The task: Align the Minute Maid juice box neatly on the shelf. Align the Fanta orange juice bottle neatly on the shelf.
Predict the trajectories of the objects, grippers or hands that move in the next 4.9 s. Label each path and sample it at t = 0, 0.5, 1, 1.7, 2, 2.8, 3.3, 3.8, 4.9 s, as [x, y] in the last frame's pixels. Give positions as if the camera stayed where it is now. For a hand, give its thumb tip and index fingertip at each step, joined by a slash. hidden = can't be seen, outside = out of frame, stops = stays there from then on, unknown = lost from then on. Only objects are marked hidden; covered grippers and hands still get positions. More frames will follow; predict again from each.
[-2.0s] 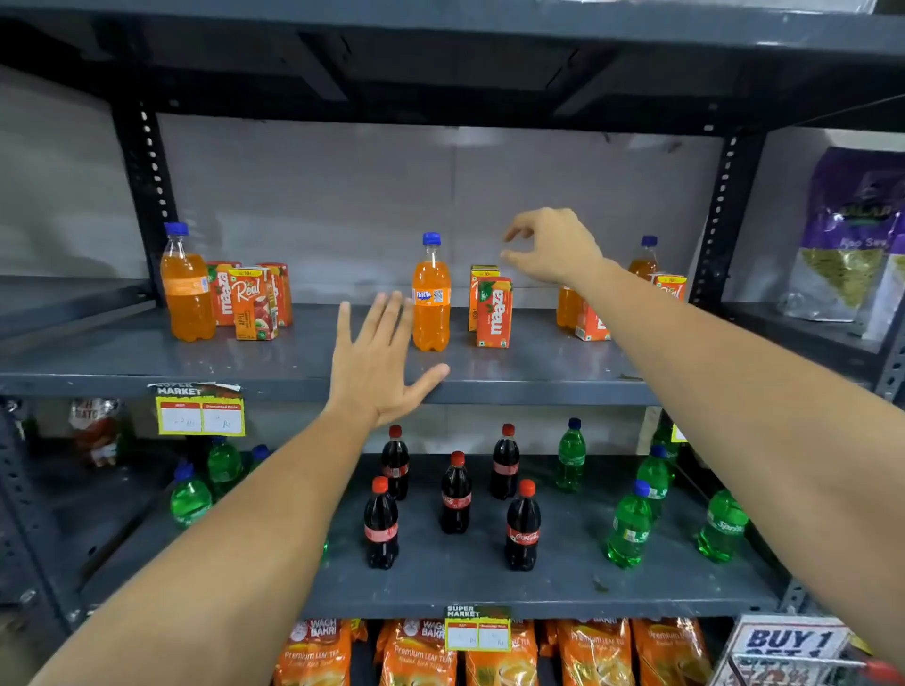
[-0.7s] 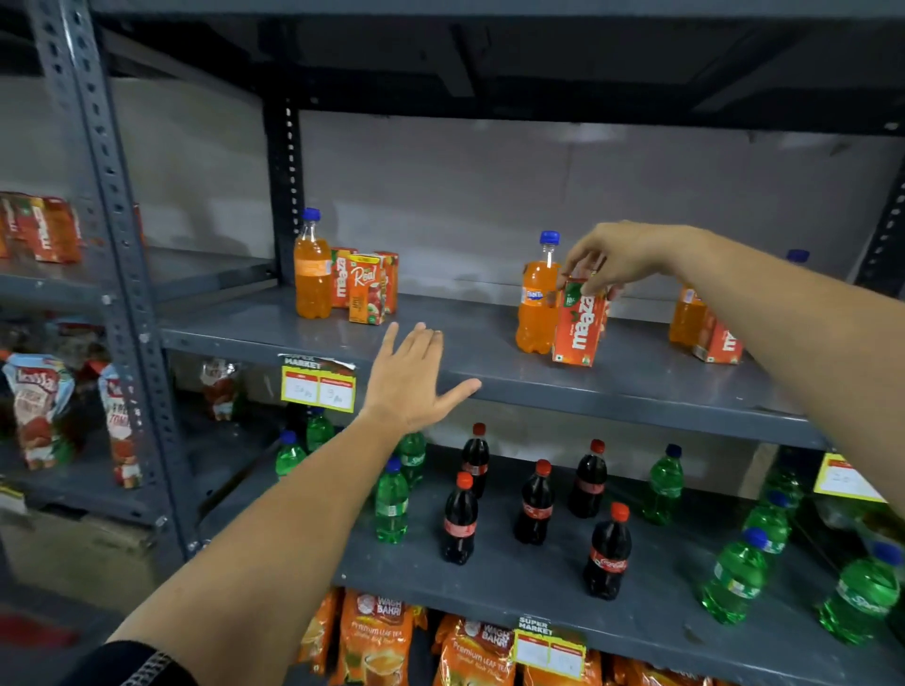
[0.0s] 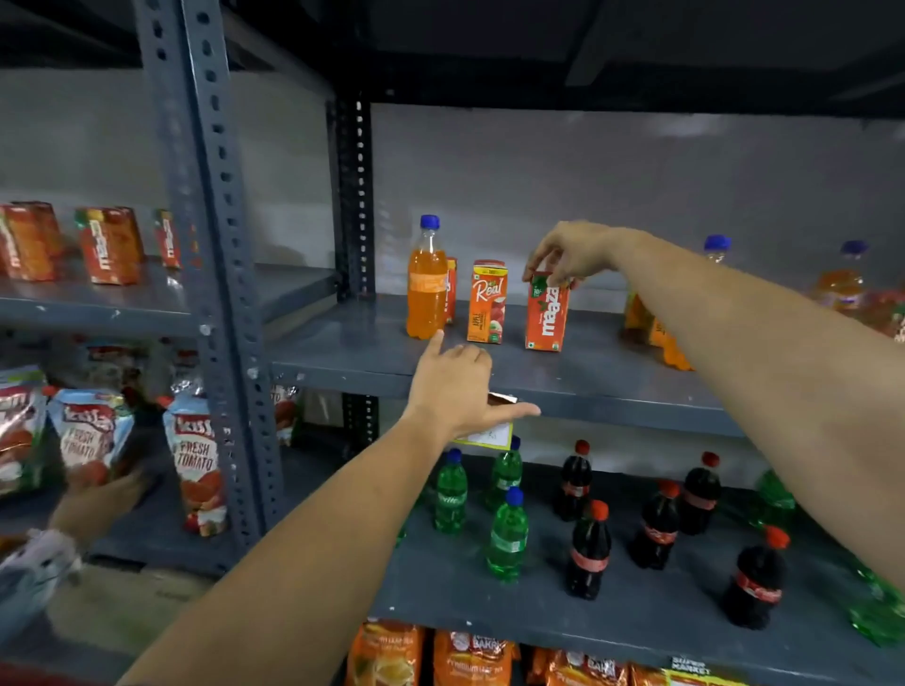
orange Real juice box: [486, 301] [486, 301] [529, 317] [802, 332] [774, 334] stops
orange Fanta bottle: [427, 281] [427, 281] [427, 281] [427, 281] [427, 281] [427, 281] [427, 281] [477, 294] outside
left hand: [539, 407]/[478, 361] [530, 403]/[472, 366] [531, 404]/[473, 372] [745, 411]/[671, 376] [737, 414]/[667, 394] [533, 397]/[474, 361] [469, 392]/[447, 357] [465, 392]/[443, 361] outside/[871, 390]
right hand: [552, 281]/[530, 279] [482, 278]/[462, 262] [530, 288]/[513, 277] [811, 300]/[777, 290] [787, 305]/[758, 294] [589, 225]/[591, 219] [430, 233]/[425, 208] [496, 243]/[499, 231] outside

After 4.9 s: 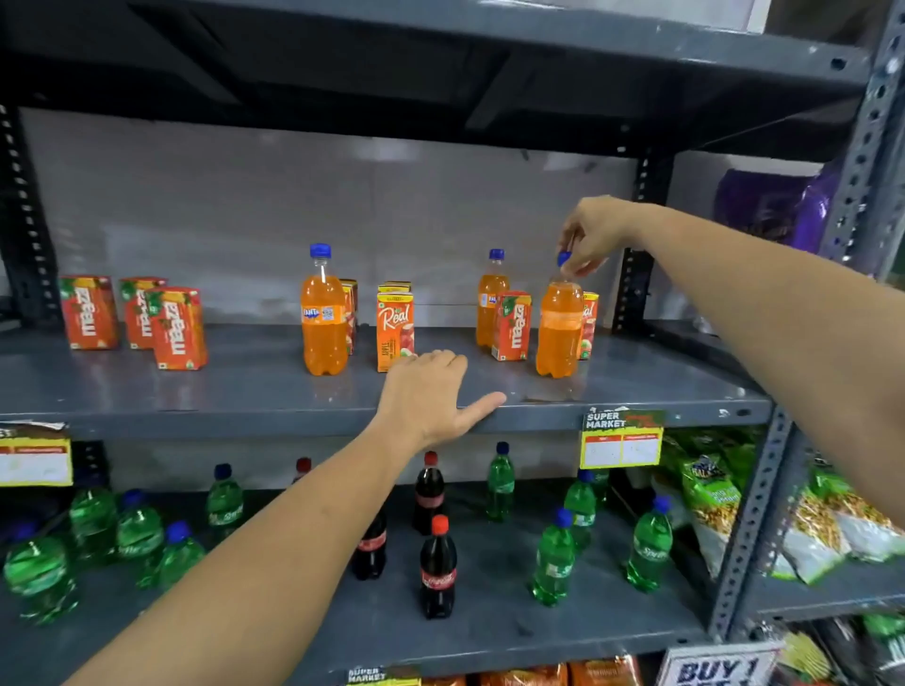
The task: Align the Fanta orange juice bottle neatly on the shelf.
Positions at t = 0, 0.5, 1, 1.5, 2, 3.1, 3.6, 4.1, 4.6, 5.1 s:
red Maaza juice box: [511, 325] [511, 325] [513, 326] [472, 342] [246, 351] [61, 329] stops
left hand: [499, 393]/[453, 375] [486, 408]/[436, 392] [428, 410]/[382, 382] [248, 420]/[215, 395] outside/[2, 386] outside [127, 441]/[135, 394] [473, 424]/[442, 397] [522, 406]/[482, 389] [522, 408]/[485, 389]
right hand: [568, 270]/[564, 258] [508, 283]/[507, 266] [505, 310]/[494, 304] [457, 306]/[452, 307] [213, 306]/[205, 301] [12, 294]/[33, 279] [252, 344]/[266, 342] [606, 351]/[610, 352] [611, 315]/[607, 292] [595, 307]/[568, 282]

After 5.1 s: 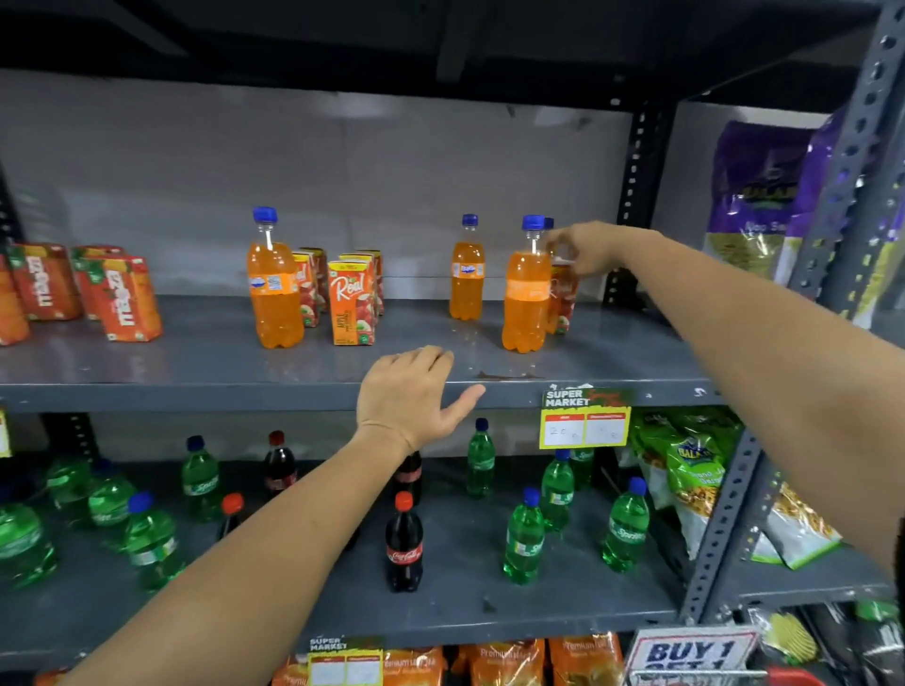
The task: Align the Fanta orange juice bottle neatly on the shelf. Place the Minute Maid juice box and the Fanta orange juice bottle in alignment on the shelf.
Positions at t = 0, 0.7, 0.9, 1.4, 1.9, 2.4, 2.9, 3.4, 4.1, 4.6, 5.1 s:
orange Real juice box: [561, 298] [562, 319] [541, 329] [215, 315] [193, 301] stops
orange Fanta bottle: [274, 284] [274, 284] [274, 284] [274, 284] [274, 284] [263, 283] [324, 298] [578, 300] [585, 288] [581, 280] [581, 280]
left hand: [473, 384]/[440, 364] [353, 399]/[338, 367] [266, 381]/[254, 367] [142, 395]/[133, 370] [138, 393]/[120, 378] [149, 393]/[125, 375] [263, 408]/[257, 382] [451, 386]/[420, 361] [462, 381]/[428, 362] [411, 385]/[403, 371] outside
right hand: [567, 277]/[541, 249] [566, 289]/[554, 280] [535, 296]/[530, 283] [204, 283]/[207, 262] [157, 251]/[173, 230] [243, 228]/[248, 221] [318, 227]/[319, 219] [579, 235]/[568, 231] [580, 241]/[570, 213] [578, 179]/[595, 170] [161, 204]/[185, 182]

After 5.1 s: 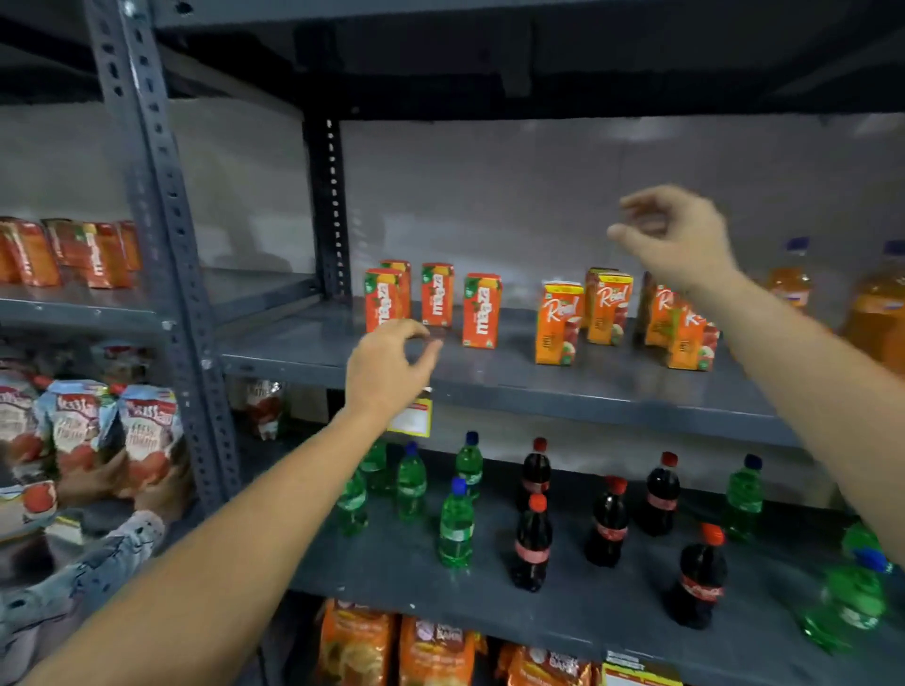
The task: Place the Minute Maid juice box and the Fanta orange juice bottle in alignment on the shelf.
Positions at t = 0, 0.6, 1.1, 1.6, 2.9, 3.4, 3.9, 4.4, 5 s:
red Maaza juice box: [481, 310] [476, 309] [437, 306] [425, 302] stops
orange Real juice box: [693, 335] [693, 335] [693, 335] [693, 335] [693, 335] [678, 338] [682, 328] [671, 326] [672, 325]
orange Real juice box: [559, 322] [559, 322] [559, 322] [559, 322] [559, 322] [547, 322] [603, 320] [611, 319] [615, 319]
left hand: [428, 337]/[416, 329] [368, 316]/[358, 263] [372, 309]/[365, 268] [366, 309]/[356, 259] [409, 310]/[395, 260] [560, 307]/[560, 278] [616, 296]/[614, 277] [623, 295]/[623, 276] [625, 303]/[621, 274]
right hand: [595, 236]/[603, 215] [464, 302]/[472, 261] [431, 300]/[443, 268] [417, 310]/[436, 283] [463, 337]/[475, 319] [633, 315]/[634, 311] [692, 304]/[674, 279] stops

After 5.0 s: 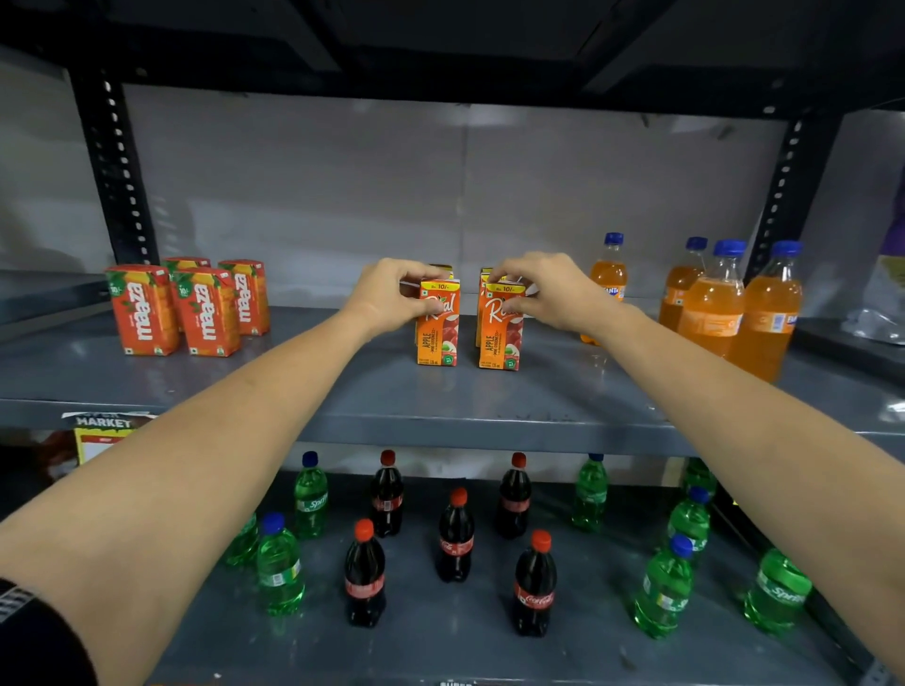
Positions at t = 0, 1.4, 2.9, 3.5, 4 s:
orange Fanta bottle: [711, 311] [711, 311] [636, 309] [628, 308] [626, 307]
orange Fanta bottle: [769, 317] [769, 317] [716, 310] stops
left hand: [440, 305]/[440, 273] [705, 340]/[646, 295] [655, 323]/[629, 294] [649, 331]/[622, 293] [648, 334]/[618, 304]
right hand: [503, 303]/[492, 277] [795, 358]/[823, 356] [705, 337]/[696, 304] [711, 338]/[704, 305] [714, 329]/[705, 308]

